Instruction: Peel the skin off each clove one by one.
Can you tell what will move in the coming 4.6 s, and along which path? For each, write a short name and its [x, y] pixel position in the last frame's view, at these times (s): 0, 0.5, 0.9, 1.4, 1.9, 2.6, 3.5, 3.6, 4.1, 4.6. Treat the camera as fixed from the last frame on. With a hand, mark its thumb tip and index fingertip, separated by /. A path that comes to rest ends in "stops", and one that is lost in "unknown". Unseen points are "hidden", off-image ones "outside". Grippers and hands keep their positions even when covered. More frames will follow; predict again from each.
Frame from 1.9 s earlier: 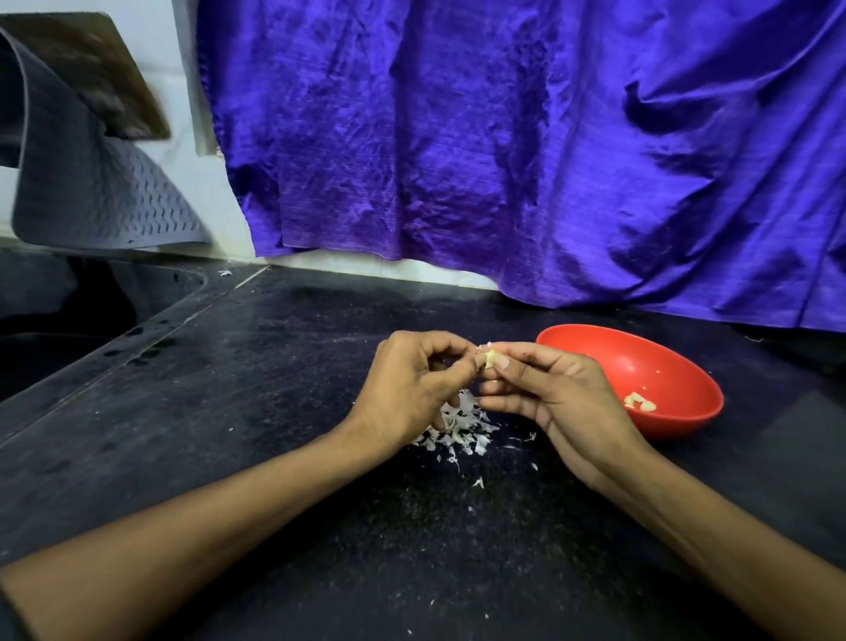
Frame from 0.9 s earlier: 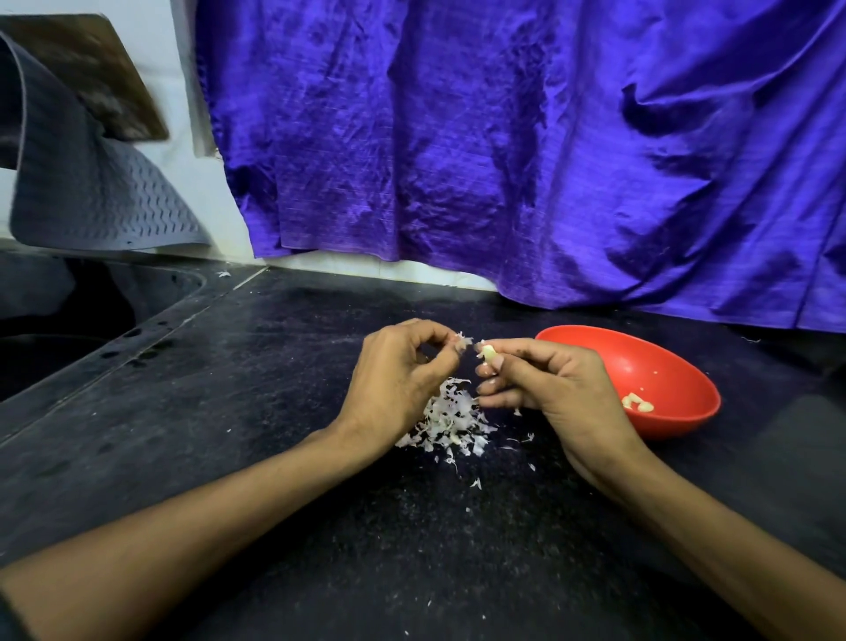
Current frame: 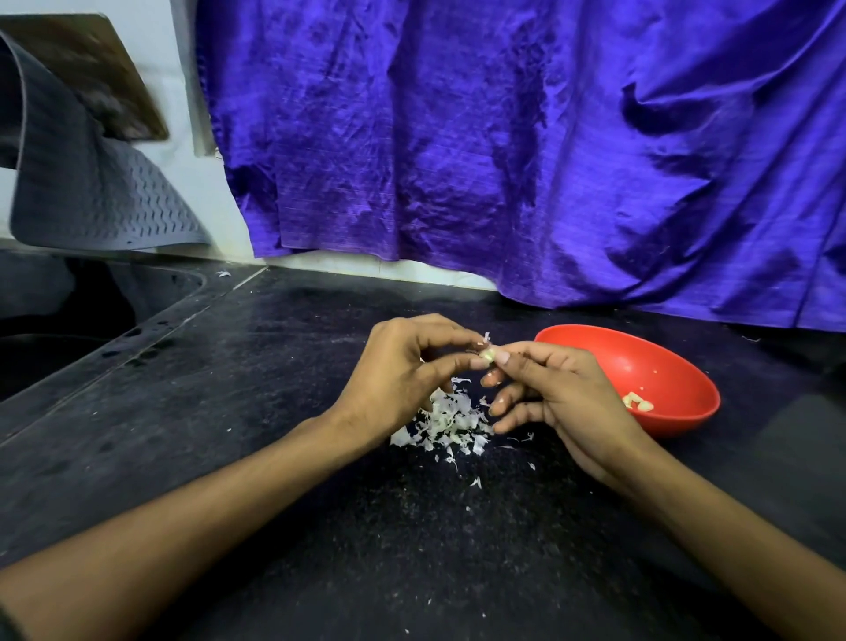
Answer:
garlic clove: [486, 355] [490, 366] [486, 372] [490, 354] [485, 355] stops
left hand: [481, 363]/[487, 347] [496, 368]/[484, 359] [483, 368]/[482, 359] [471, 349]/[474, 337] [465, 345]/[474, 340] [473, 352]/[481, 359] [478, 353]/[461, 309] [476, 351]/[458, 306] [464, 345]/[419, 327] [468, 352]/[437, 334]
right hand: [493, 356]/[479, 365] [491, 377]/[472, 376] [492, 384]/[472, 381] [492, 366]/[474, 357] [496, 357]/[480, 355] [496, 359]/[485, 353] [495, 360]/[484, 351] [496, 361]/[484, 352] [494, 365]/[485, 354] [492, 361]/[477, 347]

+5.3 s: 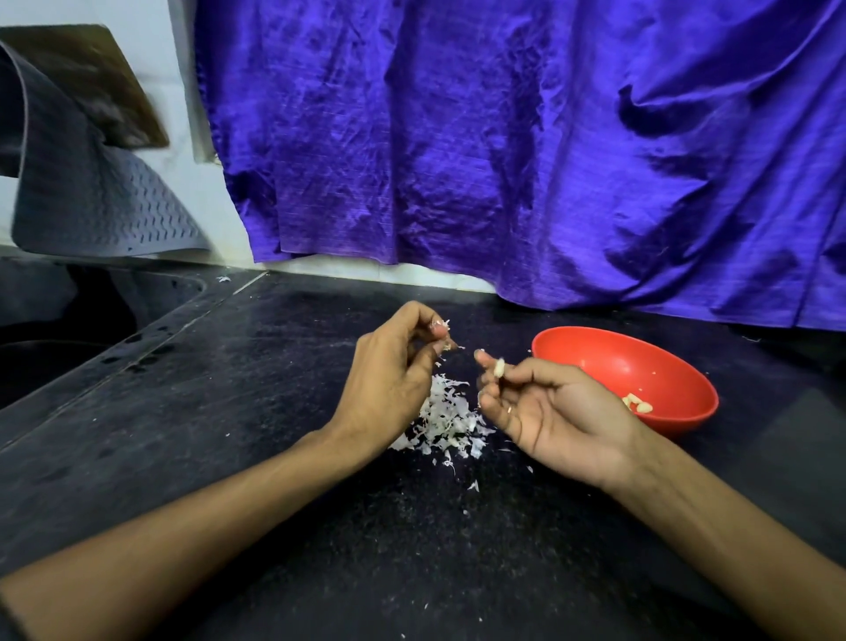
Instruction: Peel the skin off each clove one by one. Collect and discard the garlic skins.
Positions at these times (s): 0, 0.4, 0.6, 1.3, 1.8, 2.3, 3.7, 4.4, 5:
garlic clove: [500, 367] [496, 368] [494, 368] [489, 369] [481, 376] [495, 363] hidden hidden hidden
left hand: [440, 344]/[445, 340] [432, 349]/[449, 339] [444, 347]/[450, 339] [462, 365]/[456, 360] [444, 339]/[426, 361] [455, 361]/[437, 363] [379, 353]/[339, 321] [382, 331]/[364, 328] [422, 363]/[421, 354]
right hand: [483, 384]/[461, 363] [482, 415]/[444, 382] [477, 381]/[458, 392] [476, 379]/[456, 359] [471, 384]/[464, 366] [490, 370]/[480, 350] [483, 487]/[509, 397] [449, 376]/[470, 346] [443, 371]/[439, 342]

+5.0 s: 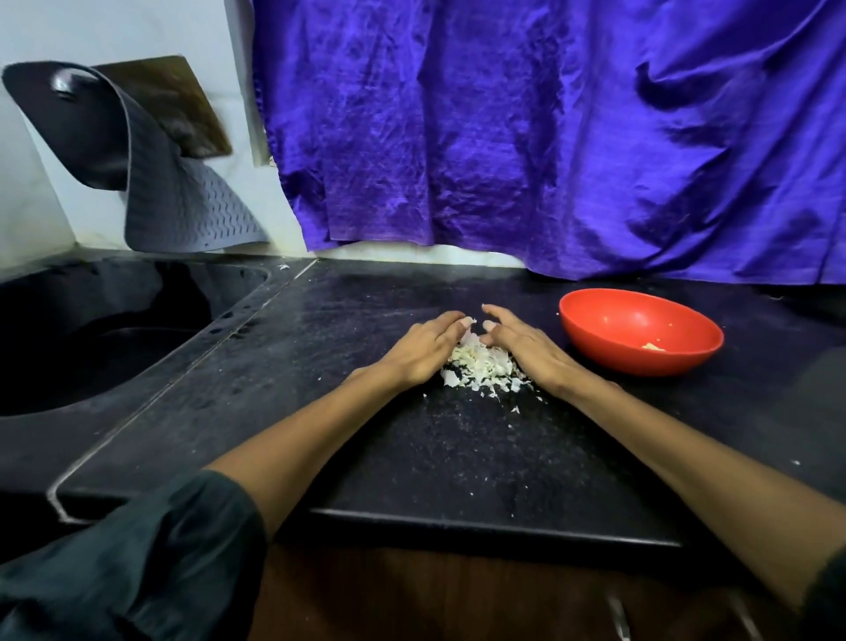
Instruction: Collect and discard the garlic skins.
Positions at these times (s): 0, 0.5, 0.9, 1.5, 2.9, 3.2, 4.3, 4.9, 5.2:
pile of white garlic skins: [482, 365] [481, 378] [475, 379] [479, 378] [476, 378] [476, 380] [461, 376] [482, 369] [486, 367]
left hand: [466, 321]/[463, 317] [433, 331]/[406, 328] [403, 305]/[400, 320] [428, 318]/[417, 340] [433, 308]/[428, 294] [444, 311]/[444, 305] [415, 357]/[447, 330] [407, 357]/[441, 336] [423, 373]/[440, 343]
right hand: [485, 327]/[479, 306] [529, 345]/[528, 323] [531, 360]/[537, 335] [539, 339]/[538, 331] [512, 320]/[514, 303] [477, 304]/[479, 291] [477, 381]/[450, 371] [508, 355]/[472, 353] [522, 355]/[481, 349]

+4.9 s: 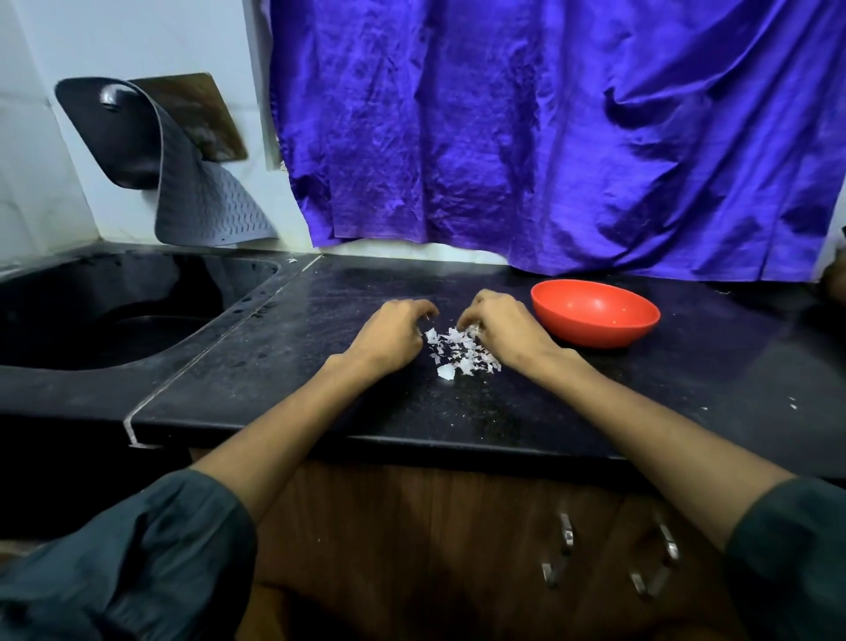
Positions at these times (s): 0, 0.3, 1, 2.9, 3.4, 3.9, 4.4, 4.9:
pile of white garlic skins: [465, 344] [468, 341] [737, 429] outside outside outside hidden hidden
left hand: [403, 328]/[431, 313] [416, 341]/[430, 318] [683, 453]/[684, 397] unknown
right hand: [485, 328]/[456, 326] [496, 327]/[463, 324] [793, 500]/[755, 432] unknown

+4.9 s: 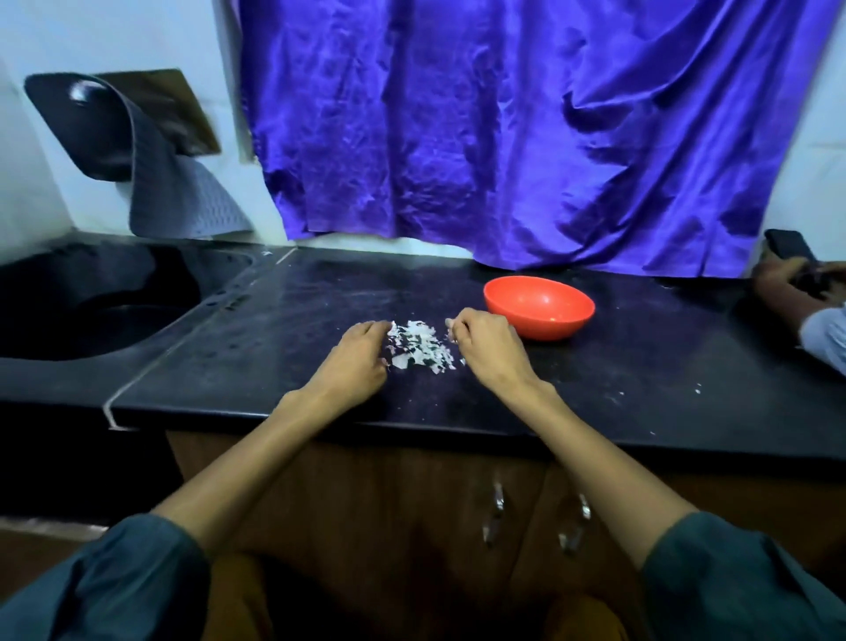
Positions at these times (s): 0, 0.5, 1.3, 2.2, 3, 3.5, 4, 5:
handful of white garlic skins: [420, 345] [420, 345] [419, 350] [420, 354] [393, 347] [411, 345] [495, 328] outside
left hand: [376, 363]/[385, 325] [377, 337]/[363, 323] [370, 300]/[362, 297] [407, 315]/[408, 315] [376, 331]/[377, 348] [379, 332]/[375, 350] [444, 338]/[435, 335] outside
right hand: [453, 319]/[460, 336] [431, 337]/[439, 305] [411, 314]/[435, 295] [413, 359]/[428, 321] [398, 358]/[386, 354] [424, 351]/[399, 336] [489, 332]/[478, 323] outside

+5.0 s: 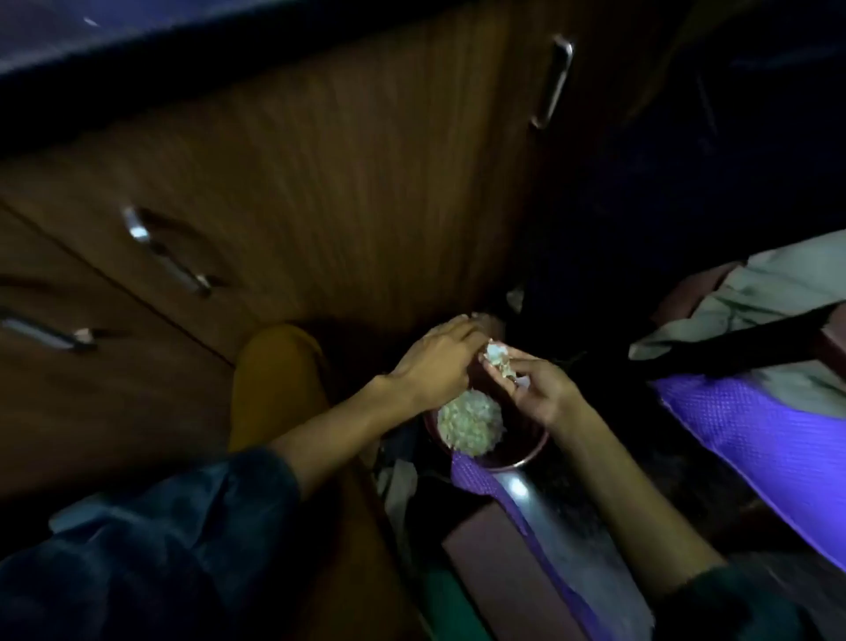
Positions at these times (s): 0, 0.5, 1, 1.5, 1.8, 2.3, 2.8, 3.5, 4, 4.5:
handful of white garlic skins: [498, 358] [485, 396] [475, 426] [475, 426] [475, 426] [475, 426] hidden hidden hidden hidden

